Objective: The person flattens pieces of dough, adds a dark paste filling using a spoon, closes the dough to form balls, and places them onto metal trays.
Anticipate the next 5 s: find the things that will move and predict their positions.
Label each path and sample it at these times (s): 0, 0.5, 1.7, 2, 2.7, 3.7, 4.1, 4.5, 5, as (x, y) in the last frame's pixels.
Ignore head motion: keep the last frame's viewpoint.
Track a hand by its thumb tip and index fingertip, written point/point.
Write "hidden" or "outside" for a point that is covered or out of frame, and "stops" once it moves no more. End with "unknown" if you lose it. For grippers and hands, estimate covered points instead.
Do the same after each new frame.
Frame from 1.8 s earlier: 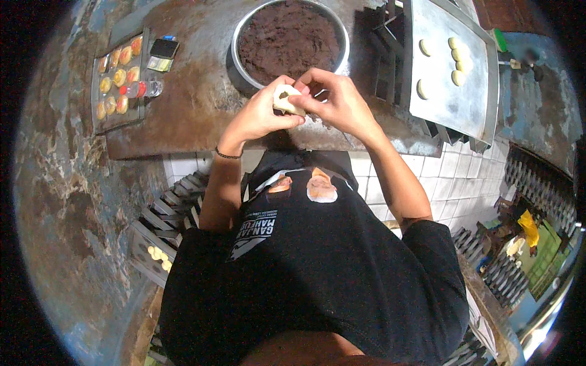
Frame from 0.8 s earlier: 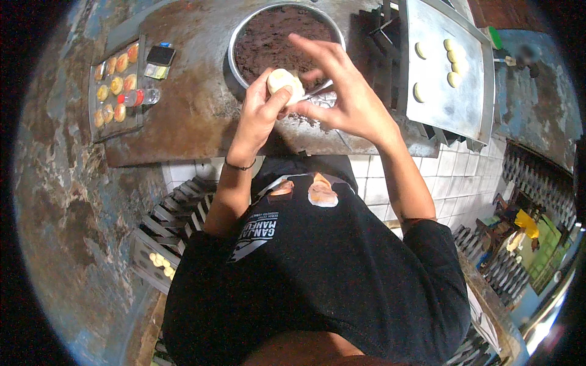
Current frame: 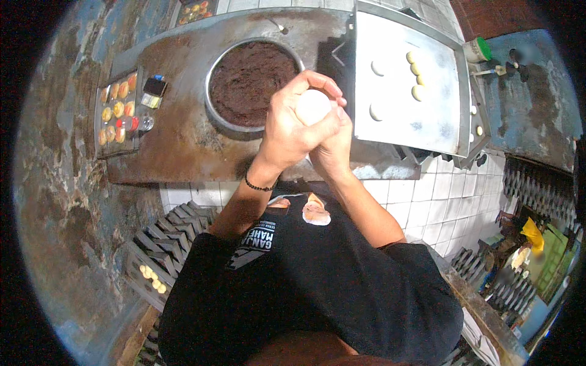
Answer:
pale dough piece: (312, 107) (391, 121) (377, 36) stops
pale dough piece: (418, 92) (418, 92) (418, 92) (418, 92) (388, 96) (269, 129) (206, 142) (185, 141) (192, 142)
metal spoon: (286, 163) (286, 163) (286, 163) (286, 163) (286, 163) (286, 163) (302, 161) (251, 113) (257, 121)
left hand: (338, 112)/(334, 93) (417, 131)/(417, 87) (366, 102)/(349, 68) (365, 102)/(348, 69) (366, 81)/(367, 76) (277, 142)/(268, 116) (216, 145)/(206, 134) (197, 138)/(185, 132) (206, 139)/(196, 135)
right hand: (308, 113)/(309, 98) (392, 124)/(385, 109) (383, 16)/(372, 16) (377, 24)/(373, 13) (396, 99)/(391, 90) (279, 103)/(285, 107) (305, 163)/(305, 158) (272, 119)/(261, 110) (271, 124)/(265, 118)

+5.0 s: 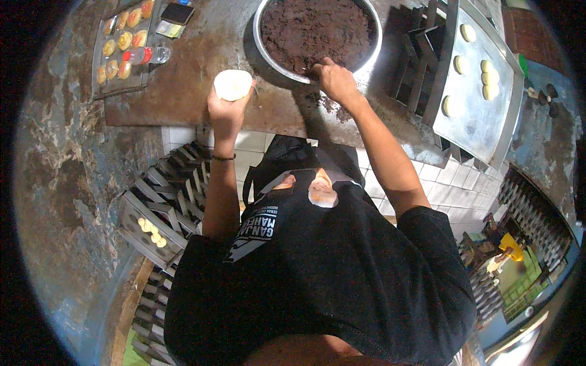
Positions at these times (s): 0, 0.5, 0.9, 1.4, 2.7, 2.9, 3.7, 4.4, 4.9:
pale dough piece: (233, 85) (269, 76) (284, 70) (309, 84) (335, 82) (343, 84) (486, 132) (475, 125) (474, 125)
metal spoon: (311, 71) (304, 67) (295, 72) (346, 112) hidden hidden hidden hidden hidden
left hand: (254, 83)/(239, 77) (290, 83)/(273, 69) (298, 75)/(290, 61) (320, 93)/(315, 78) (335, 80)/(343, 72) (340, 75)/(350, 66) (488, 143)/(501, 104) (470, 125)/(476, 103) (455, 127)/(460, 119)
right hand: (324, 77)/(318, 69) (331, 82)/(318, 69) (326, 107)/(308, 79) (339, 115)/(352, 96) (359, 93)/(361, 59) (346, 96)/(352, 62) (464, 130)/(458, 111) (473, 134)/(474, 116) (471, 122)/(468, 100)

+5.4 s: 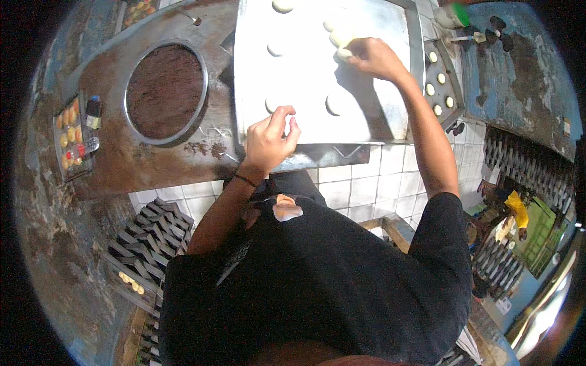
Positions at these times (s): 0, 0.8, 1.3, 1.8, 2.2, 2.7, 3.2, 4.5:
pale dough piece: (345, 53) (149, 134) (160, 146) (125, 151) (124, 161) (131, 159) (136, 151) (144, 165)
metal spoon: hidden (215, 164) (215, 164) (185, 136) (176, 120) (175, 125) (125, 155) hidden
left hand: (294, 123)/(291, 112) (129, 110)/(149, 120) (172, 157)/(163, 137) (137, 149)/(135, 143) (135, 157)/(132, 152) (141, 159)/(135, 153) (147, 154)/(137, 143) (146, 176)/(152, 157)
right hand: (355, 60)/(351, 52) (151, 98)/(155, 99) (216, 141)/(232, 141) (209, 141)/(204, 132) (190, 123)/(194, 119) (192, 124)/(188, 119) (162, 156)/(141, 147) (146, 168)/(150, 156)

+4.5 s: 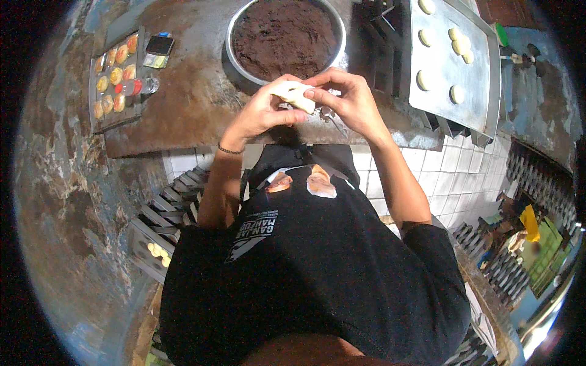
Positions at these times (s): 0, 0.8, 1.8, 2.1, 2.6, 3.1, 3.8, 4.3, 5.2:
pale dough piece: (294, 95) (297, 75) (508, 104) (523, 128) (504, 118) (477, 111) stops
pale dough piece: (468, 57) (468, 57) (468, 57) (468, 57) (468, 57) (468, 57) (457, 50) (473, 62) (313, 89)
left hand: (306, 106)/(308, 89) (304, 79)/(308, 70) (500, 112)/(503, 79) (511, 128)/(518, 92) (494, 120)/(498, 99) (455, 113)/(462, 88) (452, 50)/(462, 37) (467, 27)/(464, 53) (318, 102)/(308, 74)
right hand: (308, 97)/(308, 87) (317, 87)/(313, 51) (477, 89)/(474, 78) (500, 118)/(498, 94) (497, 122)/(499, 107) (461, 110)/(468, 87) (460, 60)/(454, 53) (472, 75)/(472, 63) (335, 105)/(350, 110)

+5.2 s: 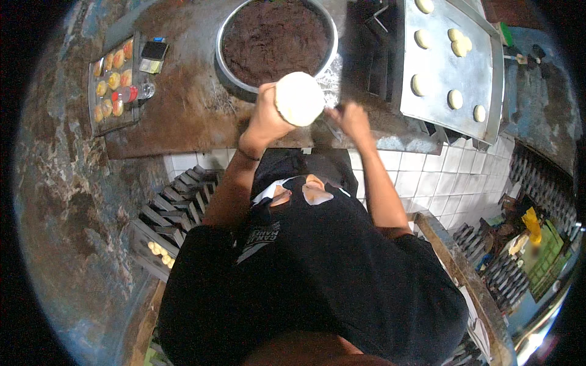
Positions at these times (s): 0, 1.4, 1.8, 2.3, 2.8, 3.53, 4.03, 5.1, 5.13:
pale dough piece: (299, 99) (238, 91) (253, 68) (257, 83) (287, 102) (273, 107) (275, 109) (477, 109) (475, 104)
metal spoon: (331, 126) (303, 57) (259, 65) (336, 128) (330, 134) stops
left hand: (305, 112)/(292, 84) (257, 92)/(245, 86) (275, 73)/(263, 58) (278, 83)/(267, 77) (301, 119)/(300, 95) (274, 100)/(283, 85) (275, 96)/(287, 90) (482, 125)/(488, 73) (480, 116)/(485, 68)
right hand: (327, 110)/(343, 114) (318, 62)/(310, 59) (301, 92)/(277, 66) (334, 129)/(337, 125) (285, 121)/(290, 85) (282, 117)/(280, 91) (273, 125)/(267, 86) (453, 109)/(451, 85) (453, 111)/(451, 91)

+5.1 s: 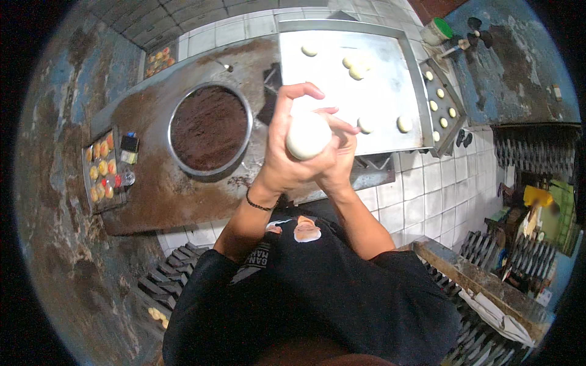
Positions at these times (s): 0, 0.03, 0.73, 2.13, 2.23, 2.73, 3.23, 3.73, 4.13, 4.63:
pale dough piece: (308, 135) (312, 130) (398, 87) (393, 85) stops
pale dough piece: (357, 71) (357, 71) (357, 71) (356, 86) (340, 100) (229, 125) (200, 184) (186, 185) (178, 190) (175, 188)
metal spoon: (270, 197) (270, 197) (270, 197) (270, 197) (270, 197) (270, 197) (270, 197) (275, 188) (230, 119) (237, 129)
left hand: (335, 144)/(314, 92) (335, 136)/(315, 89) (356, 102)/(339, 60) (311, 116)/(298, 94) (307, 106)/(302, 95) (204, 114)/(231, 124) (206, 175)/(213, 153) (198, 188)/(195, 178) (190, 187)/(188, 184) (189, 188)/(184, 183)
right hand: (305, 144)/(301, 123) (312, 145)/(308, 127) (393, 89)/(398, 80) (358, 85)/(352, 86) (347, 100)/(341, 98) (227, 122)/(235, 120) (192, 161)/(198, 163) (275, 193)/(275, 187) (244, 118)/(237, 111) (245, 127)/(244, 122)

